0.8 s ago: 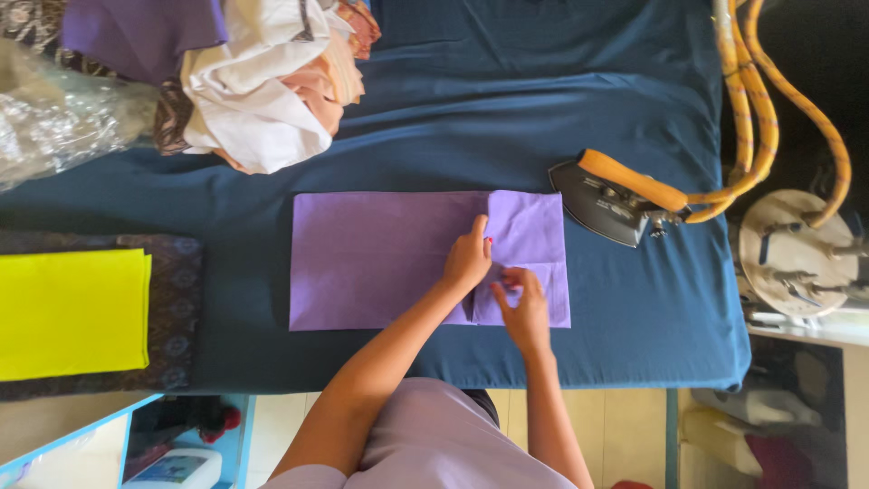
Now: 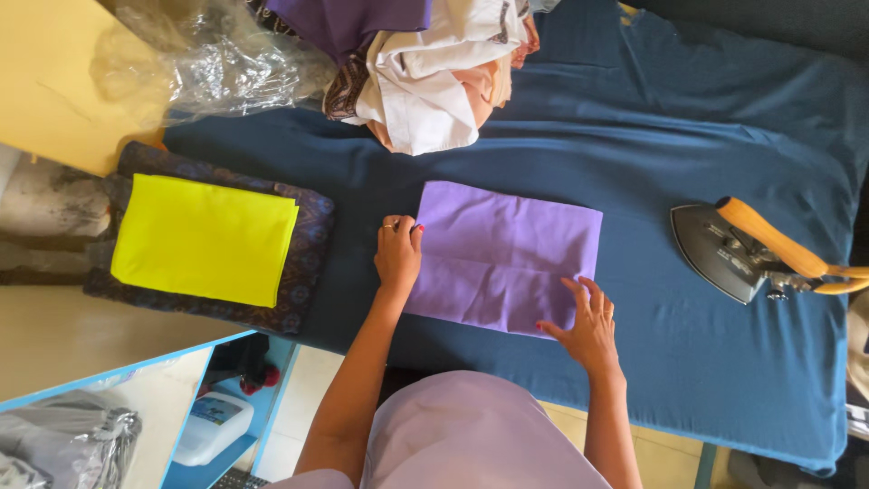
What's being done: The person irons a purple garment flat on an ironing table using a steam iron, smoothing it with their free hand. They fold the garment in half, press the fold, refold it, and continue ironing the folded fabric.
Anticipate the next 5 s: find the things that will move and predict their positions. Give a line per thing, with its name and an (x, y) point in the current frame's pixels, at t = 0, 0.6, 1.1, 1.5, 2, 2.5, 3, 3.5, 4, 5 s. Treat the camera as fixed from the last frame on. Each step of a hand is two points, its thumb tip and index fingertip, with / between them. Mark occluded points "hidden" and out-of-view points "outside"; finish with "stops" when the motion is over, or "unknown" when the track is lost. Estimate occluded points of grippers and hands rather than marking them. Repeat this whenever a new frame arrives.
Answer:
folded purple garment: (502, 261) (497, 261) (508, 263) (546, 269) stops
steam iron with orange handle: (733, 250) (733, 250) (733, 250) (733, 250) (706, 254) (584, 257) (530, 253) (492, 231) (521, 313) (583, 307)
left hand: (421, 230)/(413, 228) (591, 220)/(584, 194) (605, 228)/(594, 207) (648, 269)/(638, 218) (561, 255)/(559, 217) (491, 237)/(473, 203) (453, 249)/(441, 255) (467, 286)/(451, 286) (444, 269)/(441, 268) (517, 246)/(509, 211)
right hand: (541, 326)/(568, 281) (564, 345)/(576, 331) (567, 333)/(584, 319) (670, 308)/(725, 286) (721, 253)/(738, 251) (589, 253)/(612, 255) (531, 246)/(557, 244) (494, 217)/(521, 216) (525, 318)/(545, 303) (593, 308)/(612, 295)

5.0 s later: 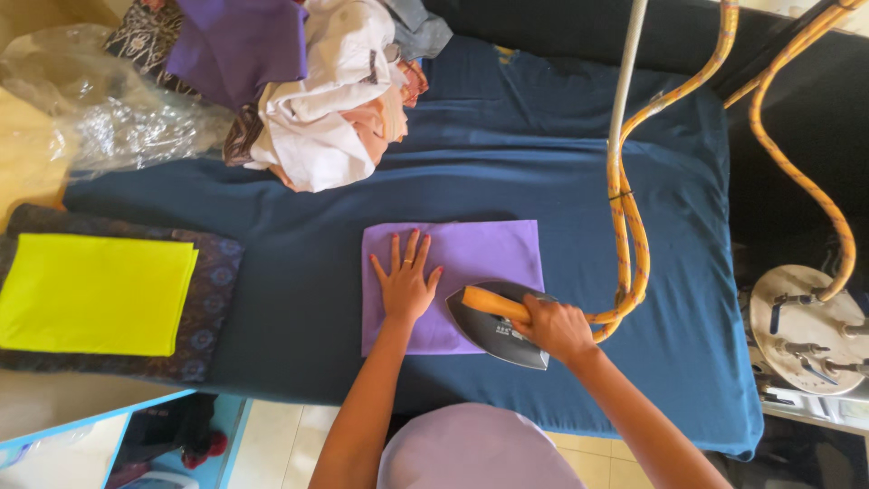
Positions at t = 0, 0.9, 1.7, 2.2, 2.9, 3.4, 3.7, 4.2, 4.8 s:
folded purple garment: (452, 287) (452, 287) (452, 287) (452, 287) (452, 287) (452, 287) (452, 287) (460, 285) (510, 171)
steam iron with orange handle: (502, 321) (497, 284) (417, 258) (411, 281) (528, 266) (581, 279) (605, 258) (613, 258) (613, 258)
left hand: (438, 270)/(425, 237) (435, 269)/(419, 234) (377, 291)/(363, 300) (357, 301)/(354, 304) (389, 295)/(377, 262) (375, 302)/(368, 270) (427, 272)/(428, 239) (520, 246)/(515, 224) (412, 190)/(427, 185)
right hand: (512, 321)/(530, 306) (509, 276)/(525, 270) (428, 246)/(442, 234) (427, 273)/(436, 255) (542, 251)/(561, 248) (594, 273)/(614, 268) (600, 269)/(634, 256) (545, 336)/(561, 331) (589, 265)/(584, 255)

